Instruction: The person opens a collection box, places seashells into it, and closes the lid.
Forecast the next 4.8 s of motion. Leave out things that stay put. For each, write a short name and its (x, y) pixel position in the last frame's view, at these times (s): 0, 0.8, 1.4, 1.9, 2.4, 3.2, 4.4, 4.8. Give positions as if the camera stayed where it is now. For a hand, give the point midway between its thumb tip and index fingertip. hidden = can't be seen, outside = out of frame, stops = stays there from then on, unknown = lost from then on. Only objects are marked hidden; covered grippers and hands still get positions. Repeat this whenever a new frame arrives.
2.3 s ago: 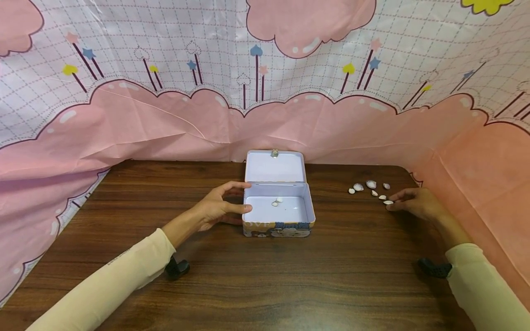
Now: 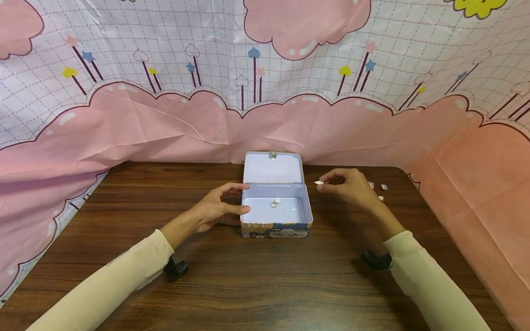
small white seashell: (319, 183) (301, 179) (287, 182) (281, 213) stops
right hand: (320, 184) (303, 181) (290, 184) (286, 187) (298, 183) (327, 184) (362, 187) (378, 189)

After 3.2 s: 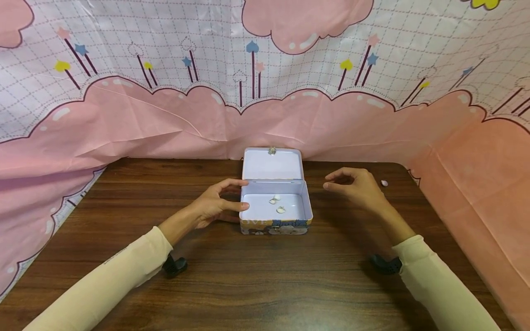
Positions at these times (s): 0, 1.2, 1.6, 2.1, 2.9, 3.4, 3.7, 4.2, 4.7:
small white seashell: (380, 195) (380, 195) (380, 195) (380, 195) (379, 192) (370, 185) (361, 185) (345, 186) (331, 186)
right hand: (327, 182) (362, 184) (378, 186) (381, 193) (381, 193) (371, 186) (362, 185) (345, 186) (331, 186)

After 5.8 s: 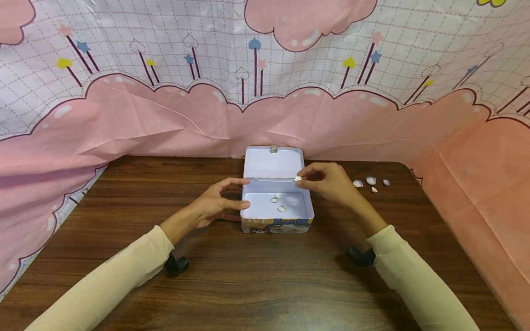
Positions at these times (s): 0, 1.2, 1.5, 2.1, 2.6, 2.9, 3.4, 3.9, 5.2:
small white seashell: (298, 178) (264, 215) stops
right hand: (300, 181) (269, 190) (272, 190) (285, 187) (305, 181) (315, 180) (330, 182) (344, 183) (376, 187)

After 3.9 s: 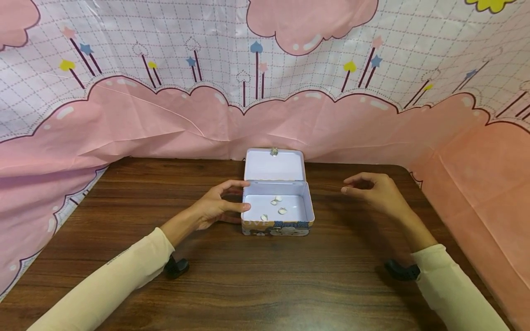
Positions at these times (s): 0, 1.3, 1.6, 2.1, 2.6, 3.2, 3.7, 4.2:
small pointed white seashell: (375, 192) (375, 192) (375, 192) (375, 192) (375, 192) (372, 189) (363, 188) (351, 184)
right hand: (345, 185) (376, 190) (376, 192) (374, 192) (375, 192) (373, 190) (362, 189) (350, 185)

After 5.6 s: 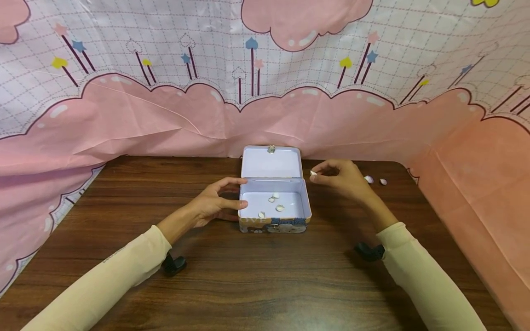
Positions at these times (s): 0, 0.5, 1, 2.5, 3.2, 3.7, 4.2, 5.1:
small pointed white seashell: (313, 173) (299, 173) (282, 177) (271, 204) stops
right hand: (314, 174) (301, 175) (283, 180) (274, 182) (292, 177) (304, 177) (318, 176) (350, 180)

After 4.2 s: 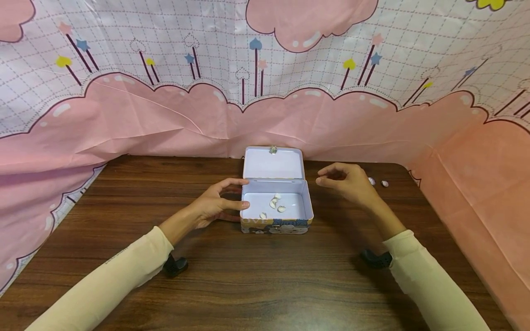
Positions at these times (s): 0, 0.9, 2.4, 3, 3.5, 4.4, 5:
larger round white seashell: hidden hidden (357, 184) (358, 184) (357, 183) (341, 183) (327, 180)
right hand: (320, 177) (352, 181) (359, 184) (360, 184) (359, 184) (343, 183) (329, 181)

